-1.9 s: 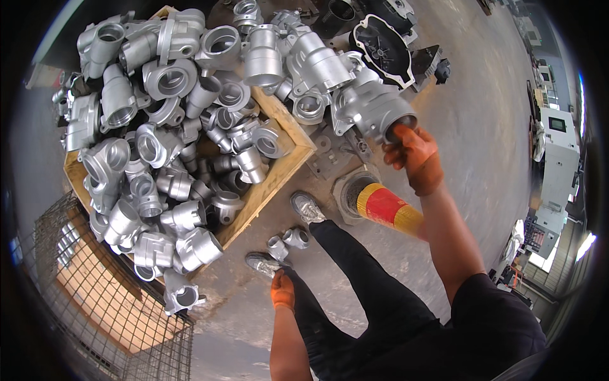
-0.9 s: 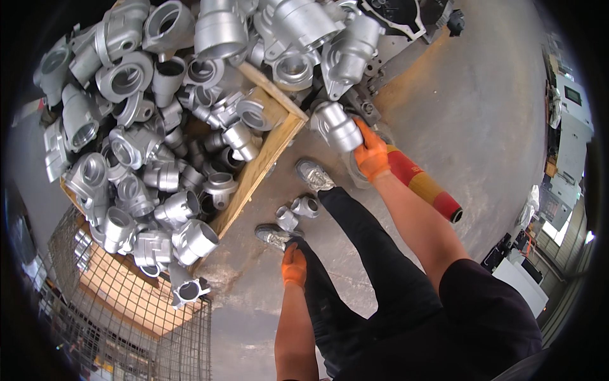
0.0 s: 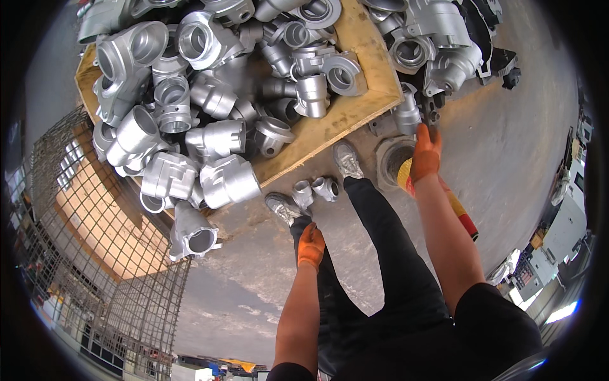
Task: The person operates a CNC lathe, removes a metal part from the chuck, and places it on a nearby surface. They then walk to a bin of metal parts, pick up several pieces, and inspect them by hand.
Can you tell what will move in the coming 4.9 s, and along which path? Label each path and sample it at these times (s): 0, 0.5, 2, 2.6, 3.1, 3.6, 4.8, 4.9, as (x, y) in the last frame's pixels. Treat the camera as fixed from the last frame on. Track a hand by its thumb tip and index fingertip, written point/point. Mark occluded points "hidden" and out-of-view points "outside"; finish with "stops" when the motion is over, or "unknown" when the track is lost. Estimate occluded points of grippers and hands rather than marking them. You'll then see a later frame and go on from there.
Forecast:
silver elbow casting with lug: (311, 95) (308, 98) (343, 188) (337, 200) (327, 214) (312, 175) hidden hidden
silver elbow casting with lug: (272, 136) (272, 136) (272, 136) (272, 136) (272, 136) (272, 136) (336, 178) (336, 179)
left hand: (319, 232)/(316, 224) (324, 219)/(318, 206) (353, 217)/(333, 198) (331, 223)/(329, 205) (323, 239)/(313, 231) (312, 242)/(305, 233) (342, 218)/(322, 159) (343, 221)/(323, 161)
right hand: (416, 125)/(426, 118) (310, 95)/(312, 85) (394, 175)/(384, 133) (378, 202)/(361, 158) (334, 213)/(342, 206) (322, 180)/(326, 174) (364, 199)/(360, 183) (363, 200)/(359, 185)

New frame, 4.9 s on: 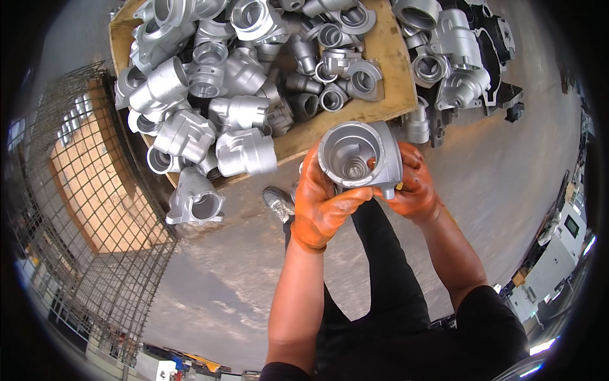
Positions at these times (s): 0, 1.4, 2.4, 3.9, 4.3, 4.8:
silver elbow casting with lug: (359, 157) (354, 187) (339, 182) stops
left hand: (365, 191)/(351, 137) (305, 231)/(297, 227) (324, 198)/(310, 175) (312, 209)/(307, 198) (316, 213)/(311, 202) (323, 210)/(320, 199)
right hand: (375, 188)/(376, 168) (355, 200)/(362, 192) (339, 202)/(338, 190) (318, 94)/(317, 91) (317, 85)/(313, 80) (315, 96)/(314, 90)

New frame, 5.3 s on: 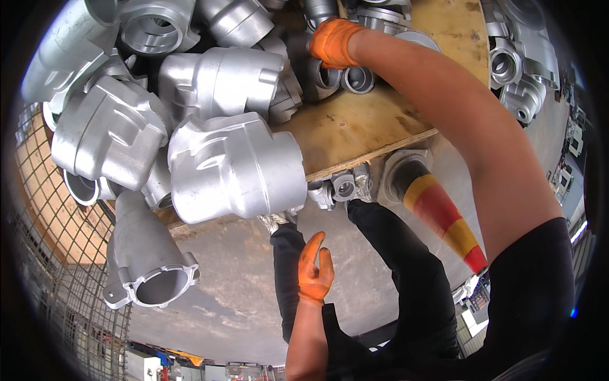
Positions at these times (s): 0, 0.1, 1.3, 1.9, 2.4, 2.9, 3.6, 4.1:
silver casting with round flange: (419, 42) (419, 42) (419, 42) (419, 42) (419, 42) (419, 42) (419, 42) (403, 66)
left hand: (325, 249)/(322, 236) (327, 247)/(325, 232) (347, 235)/(348, 217) (355, 230)/(355, 211) (354, 230)/(355, 211) (351, 226)/(351, 206) (346, 232)/(347, 212) (372, 223)/(377, 201)
right hand: (329, 63)/(332, 56) (329, 66)/(334, 57) (366, 49)/(379, 44) (337, 44)/(343, 39) (329, 59)/(331, 43) (299, 55)/(298, 45) (313, 58)/(316, 40) (402, 58)/(415, 49)

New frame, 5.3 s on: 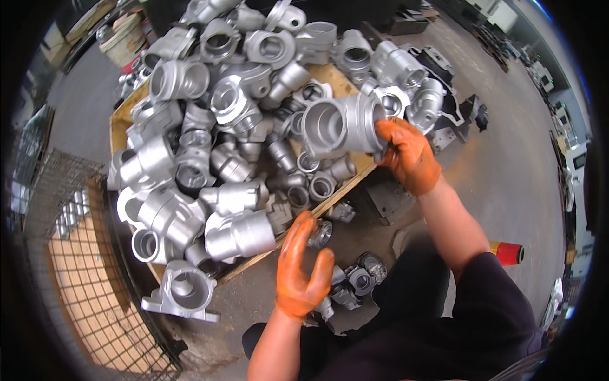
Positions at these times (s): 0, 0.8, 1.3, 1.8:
silver casting with round flange: (343, 126) outside (327, 9) (327, 23)
left hand: (328, 251)/(311, 222) (336, 223)/(336, 204) stops
right hand: (397, 139)/(375, 129) outside (335, 7)/outside (334, 8)/outside

